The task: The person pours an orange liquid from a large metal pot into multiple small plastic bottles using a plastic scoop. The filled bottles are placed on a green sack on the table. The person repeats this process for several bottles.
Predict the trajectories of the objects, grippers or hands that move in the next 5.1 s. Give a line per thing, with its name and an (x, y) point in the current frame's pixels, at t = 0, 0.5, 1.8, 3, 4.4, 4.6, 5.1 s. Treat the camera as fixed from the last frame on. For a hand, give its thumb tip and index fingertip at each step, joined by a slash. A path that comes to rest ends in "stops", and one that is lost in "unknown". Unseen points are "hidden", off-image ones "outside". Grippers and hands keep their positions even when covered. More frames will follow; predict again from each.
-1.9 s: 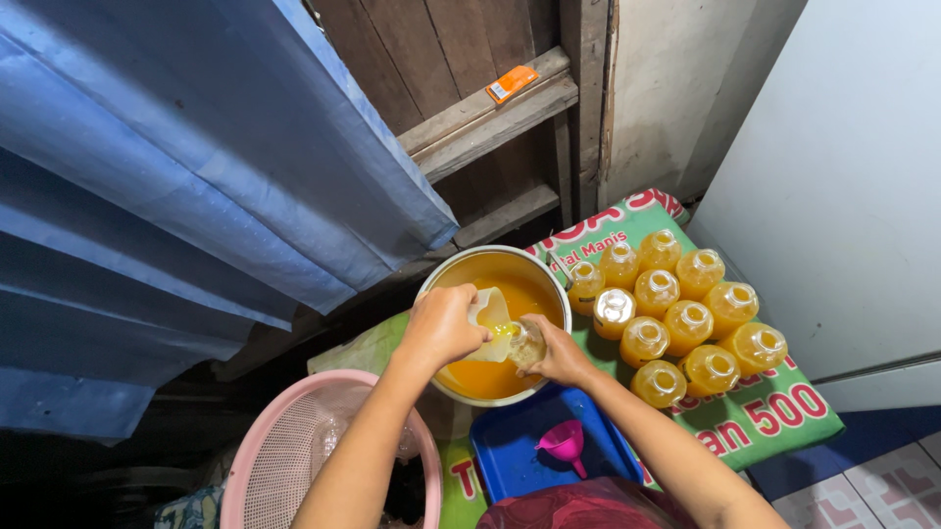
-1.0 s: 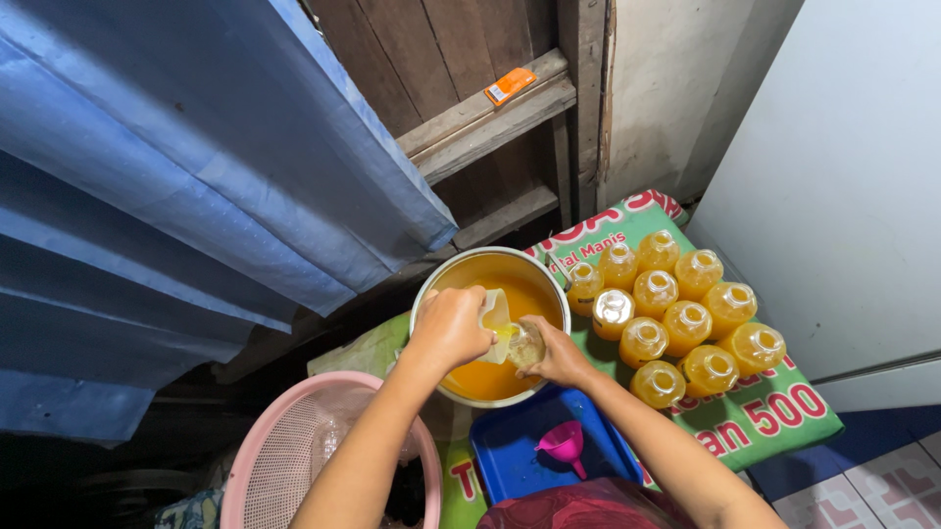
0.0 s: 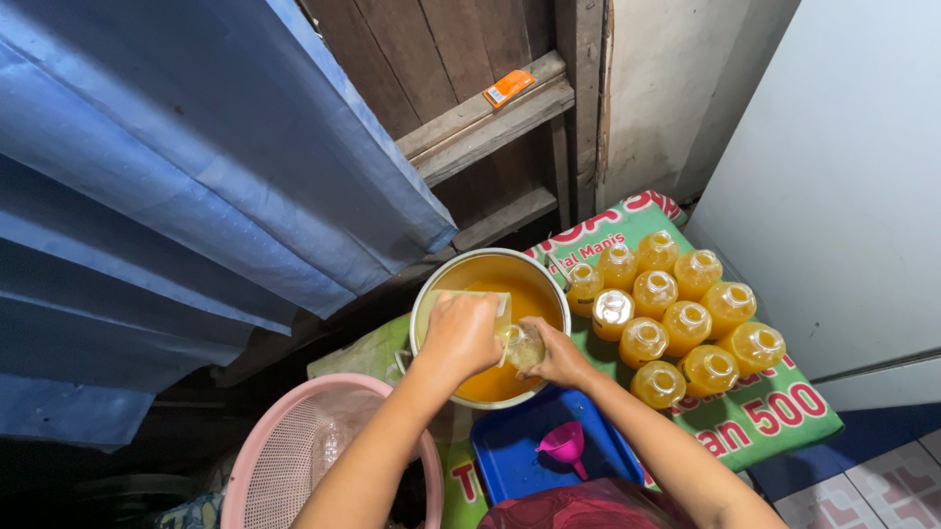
translucent plastic scoop: (482, 309) (457, 310) (469, 327) (447, 330) (471, 341) stops
left hand: (491, 333)/(491, 314) (507, 342)/(503, 322) (487, 348)/(491, 336) (434, 347)/(414, 337) (462, 350)/(442, 332) stops

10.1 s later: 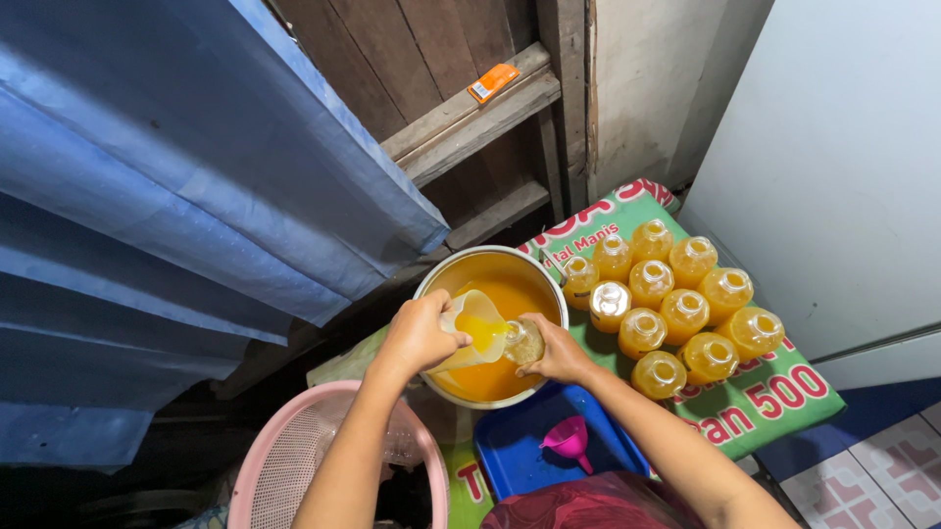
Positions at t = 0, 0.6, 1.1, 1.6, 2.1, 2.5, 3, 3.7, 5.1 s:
left hand: (468, 340)/(448, 311) (469, 341)/(449, 311) (470, 340)/(449, 312) (472, 339)/(453, 311) (474, 339)/(456, 309) (476, 340)/(458, 309) (477, 339)/(462, 307) (479, 339)/(468, 305) (482, 338)/(471, 313)

